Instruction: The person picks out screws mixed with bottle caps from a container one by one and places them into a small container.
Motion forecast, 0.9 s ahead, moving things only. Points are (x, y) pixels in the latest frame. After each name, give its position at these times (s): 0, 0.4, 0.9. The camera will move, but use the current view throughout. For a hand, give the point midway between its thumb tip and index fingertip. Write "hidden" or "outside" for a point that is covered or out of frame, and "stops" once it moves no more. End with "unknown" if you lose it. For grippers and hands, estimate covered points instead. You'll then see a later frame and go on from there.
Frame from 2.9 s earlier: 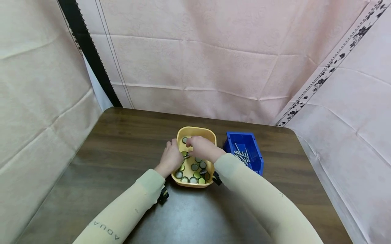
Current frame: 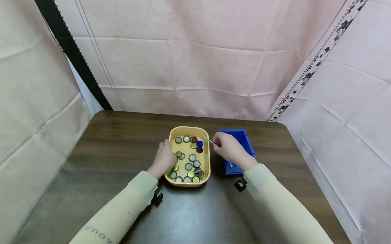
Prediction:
long silver screw: (209, 140) (226, 140) (234, 142)
right hand: (212, 145) (230, 147) (237, 148)

